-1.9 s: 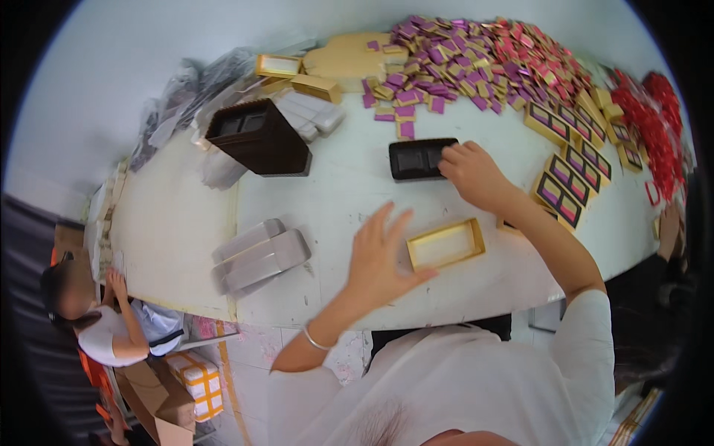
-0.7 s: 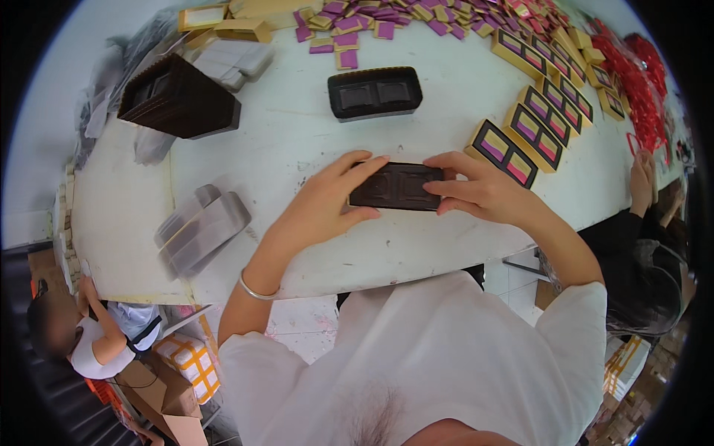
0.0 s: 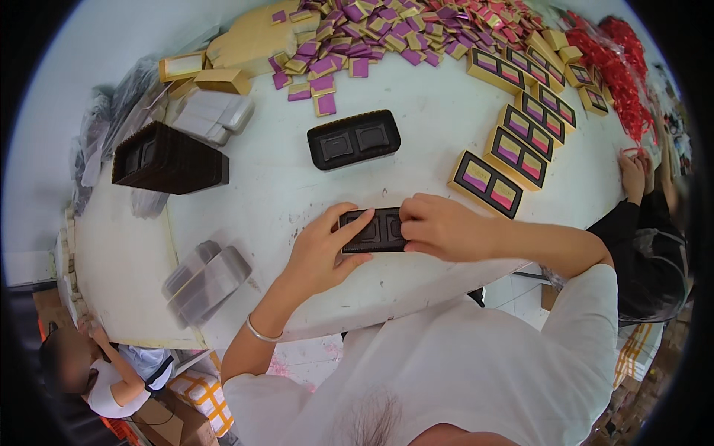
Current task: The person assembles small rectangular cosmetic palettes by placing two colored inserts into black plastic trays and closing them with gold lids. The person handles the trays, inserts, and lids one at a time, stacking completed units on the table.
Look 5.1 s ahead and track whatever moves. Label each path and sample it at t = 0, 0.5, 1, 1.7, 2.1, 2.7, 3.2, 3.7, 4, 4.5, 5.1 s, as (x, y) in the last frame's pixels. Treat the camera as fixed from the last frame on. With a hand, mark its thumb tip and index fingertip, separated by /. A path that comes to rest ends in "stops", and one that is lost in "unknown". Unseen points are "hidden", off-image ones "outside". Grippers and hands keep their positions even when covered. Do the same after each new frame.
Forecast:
gold rectangular box: (379, 232) (407, 201) (408, 203) (403, 205) (405, 202) (393, 215) (405, 215) (412, 203) (410, 204) (419, 212) (415, 211)
black plastic tray: (379, 230) (404, 192) (404, 201) (394, 207) (398, 204) (396, 214) (414, 209) (419, 194) (415, 196) (422, 209) (416, 209)
purple and gold square insert: hidden hidden (419, 174) (384, 214) (384, 212) (372, 213) (385, 225) (389, 223) (392, 222) stops
pink and gold square insert: hidden hidden hidden hidden hidden hidden hidden hidden (475, 29) (459, 188) (423, 205)
left hand: (366, 261)/(370, 214) (396, 235)/(405, 197) (402, 234)/(377, 183) (401, 233)/(379, 177) (400, 232)/(380, 177) (374, 242)/(371, 189) (404, 238)/(401, 190) (420, 237)/(440, 196) (417, 239)/(441, 197) (411, 242)/(402, 177) (406, 242)/(406, 182)
right hand: (413, 249)/(418, 237) (412, 58)/(416, 50) (424, 159)/(407, 154) (400, 226)/(393, 217) (391, 220)/(397, 210) (438, 224)/(430, 212) (463, 102)/(461, 90) (475, 25)/(478, 22) (477, 31)/(469, 18) (456, 186)/(439, 179) (428, 222)/(425, 214)

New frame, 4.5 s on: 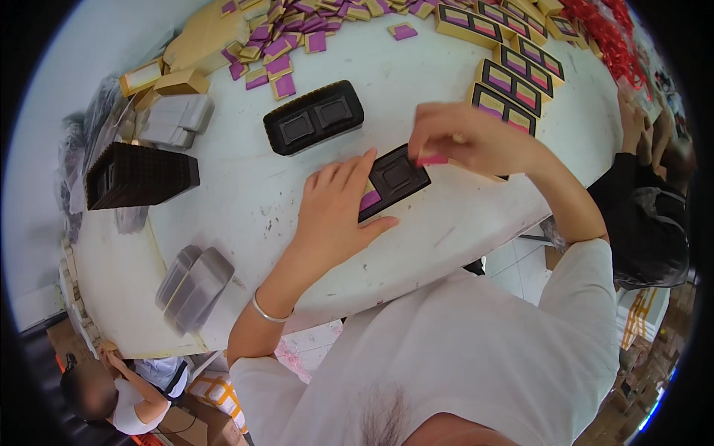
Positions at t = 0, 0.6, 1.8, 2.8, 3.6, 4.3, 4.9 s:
gold rectangular box: (387, 187) (387, 186) (449, 119) stops
gold rectangular box: (181, 83) (181, 83) (181, 83) (369, 217) (371, 208) (382, 211) (364, 214)
black plastic tray: (387, 185) (386, 184) (450, 115) stops
black plastic tray: (314, 117) (314, 117) (314, 117) (313, 119) (379, 210) (370, 215) (359, 215)
purple and gold square insert: (368, 197) (367, 196) (435, 113) stops
pink and gold square insert: (433, 156) (396, 178) (470, 114) stops
left hand: (390, 218)/(371, 151) (385, 218)/(377, 155) (383, 187)/(376, 186) (345, 251)/(316, 204) (353, 245)/(314, 187) (358, 246)/(341, 189) (341, 248)/(343, 190)
right hand: (430, 154)/(410, 148) (405, 195)/(401, 187) (314, 62)/(308, 37) (365, 141)/(351, 116) (387, 179)/(386, 175) (403, 232)/(366, 204) (412, 214)/(394, 205)

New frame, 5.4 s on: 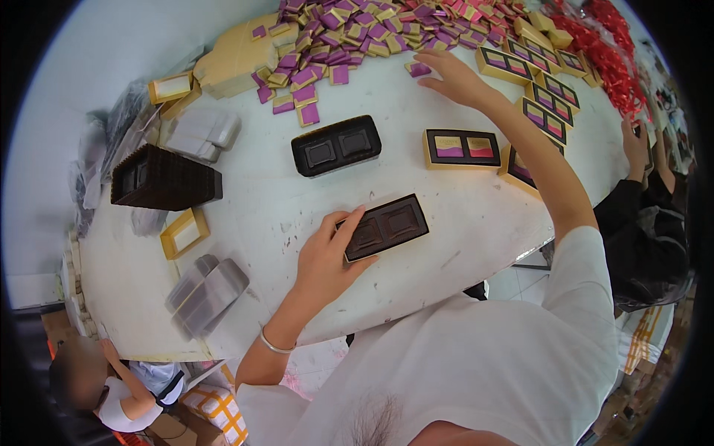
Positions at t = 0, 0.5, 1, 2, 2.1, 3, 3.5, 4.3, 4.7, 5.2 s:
gold rectangular box: (384, 230) (398, 215) (404, 208) (394, 215) (397, 215) (399, 214) (399, 214) (403, 214) (401, 218) (406, 235)
black plastic tray: (384, 227) (398, 213) (403, 206) (394, 213) (397, 213) (399, 212) (399, 212) (403, 212) (401, 216) (406, 233)
purple and gold square insert: (418, 69) (422, 138) (387, 206) (376, 220) (377, 221) (379, 220) (380, 220) (385, 225) (386, 227) (387, 240)
pink and gold square insert: hidden hidden hidden hidden hidden hidden hidden (414, 191) (416, 206) (420, 228)
left hand: (370, 261)/(361, 210) (386, 247)/(370, 194) (395, 239)/(374, 187) (383, 244)/(364, 201) (383, 243)/(366, 201) (382, 242)/(369, 200) (382, 242)/(369, 199) (392, 249)/(372, 202) (388, 252)/(377, 203) (387, 265)/(382, 215)
right hand: (418, 78)/(415, 61) (419, 132)/(406, 114) (402, 224)/(386, 199) (450, 26)/(452, 20) (455, 22)/(458, 17) (444, 20)/(449, 22) (431, 30)/(432, 20) (427, 215)/(415, 190) (417, 224)/(420, 213) (426, 244)/(435, 222)

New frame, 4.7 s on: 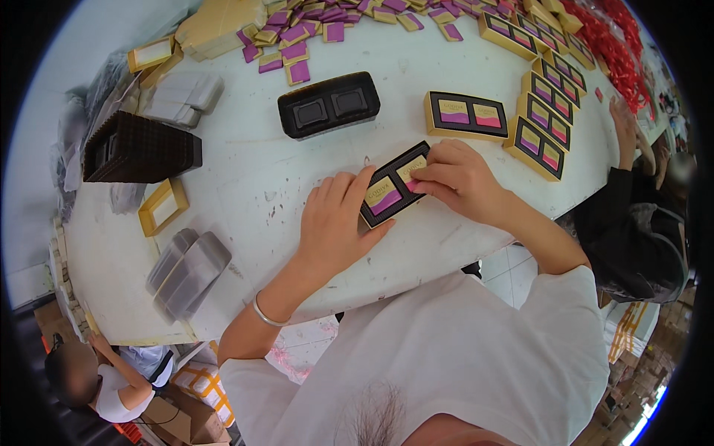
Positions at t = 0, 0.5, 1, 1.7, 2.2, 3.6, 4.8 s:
gold rectangular box: (398, 186) (403, 205) (485, 80) stops
gold rectangular box: (163, 207) (163, 207) (161, 206) (313, 207) (379, 214) (386, 208) (418, 165)
black plastic tray: (398, 184) (403, 202) (489, 77) stops
black plastic tray: (329, 105) (329, 105) (329, 105) (329, 105) (398, 188) (386, 205) (417, 162)
purple and gold square insert: (382, 195) (383, 210) (476, 76) stops
pink and gold square insert: (414, 174) (419, 198) (456, 147) (500, 81) stops
left hand: (382, 222)/(372, 168) (381, 237)/(378, 182) (169, 214)/(147, 186) (308, 239)/(285, 188) (368, 246)/(334, 173) (363, 233)/(376, 170) (408, 199)/(385, 155)
right hand: (416, 193)/(420, 181) (425, 215)/(437, 192) (505, 93)/(507, 79) (371, 124)/(367, 116) (432, 168)/(429, 162) (439, 212)/(430, 204) (392, 185)/(407, 162)

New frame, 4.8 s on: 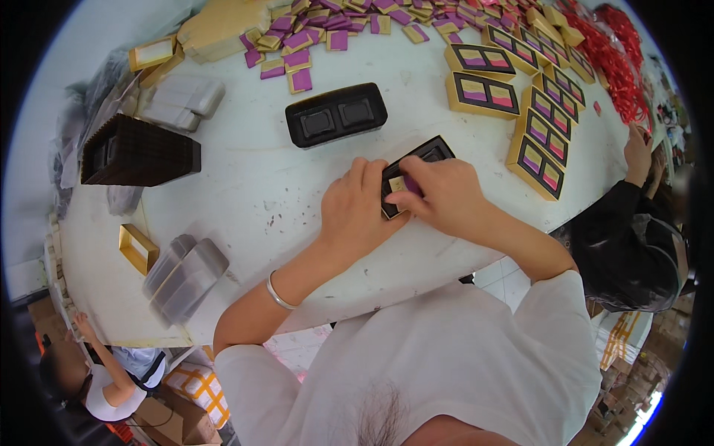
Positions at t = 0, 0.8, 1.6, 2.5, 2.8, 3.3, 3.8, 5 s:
gold rectangular box: (416, 178) (413, 180) (421, 175) (415, 180) (416, 178) (412, 180) (417, 178) (497, 117)
black plastic tray: (416, 176) (411, 181) (418, 180) (413, 178) (415, 176) (411, 178) (415, 176) (500, 114)
purple and gold square insert: (403, 186) hidden (400, 186) (398, 181) (400, 182) (397, 180) (396, 179) (487, 114)
pink and gold square insert: hidden hidden hidden (441, 177) (436, 177) (436, 175) (434, 170) (513, 115)
left hand: (405, 210)/(384, 168) (400, 212)/(384, 170) (407, 212)/(388, 167) (402, 206)/(390, 158) (402, 207)/(390, 158) (396, 207)/(389, 157) (396, 206)/(388, 159) (153, 281)/(113, 250)
right hand: (390, 198)/(406, 175) (398, 203)/(394, 202) outside (439, 175)/(426, 154) (448, 197)/(441, 175) (443, 194)/(436, 178) (434, 184)/(435, 143) (378, 129)/(373, 123)

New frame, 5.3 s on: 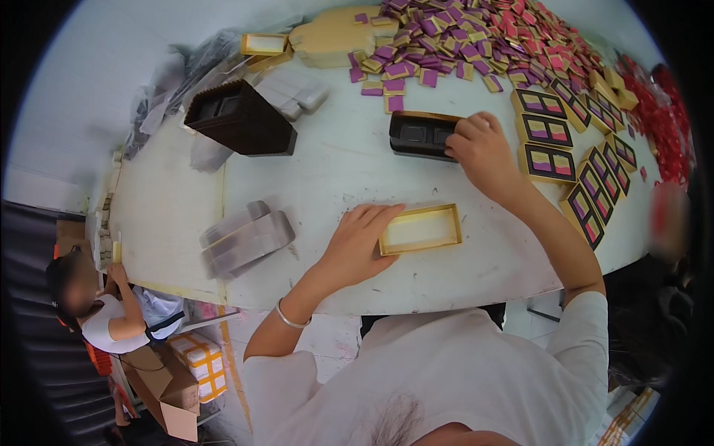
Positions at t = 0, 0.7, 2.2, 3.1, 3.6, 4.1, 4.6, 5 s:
gold rectangular box: (419, 230) (441, 225) (446, 221) (439, 224) (446, 223) stops
black plastic tray: (431, 134) (446, 222) (444, 218) (442, 220) (448, 217) (437, 218) (446, 215) (447, 218)
purple and gold square insert: (394, 103) (394, 103) hidden hidden (429, 224) (437, 220) (428, 218) (432, 222)
left hand: (393, 258)/(403, 208) (413, 249)/(425, 197) (424, 246)/(433, 197) (417, 245)/(421, 200) (426, 244)/(430, 201) (433, 243)/(431, 199) (427, 240)/(429, 195) (426, 244)/(431, 199)
right hand: (456, 146)/(456, 146) (470, 255)/(460, 215) (391, 94)/(407, 86) (426, 236)/(427, 233) (546, 61)/(553, 66) (536, 51)/(530, 43) (480, 212)/(469, 202) (485, 234)/(468, 218)

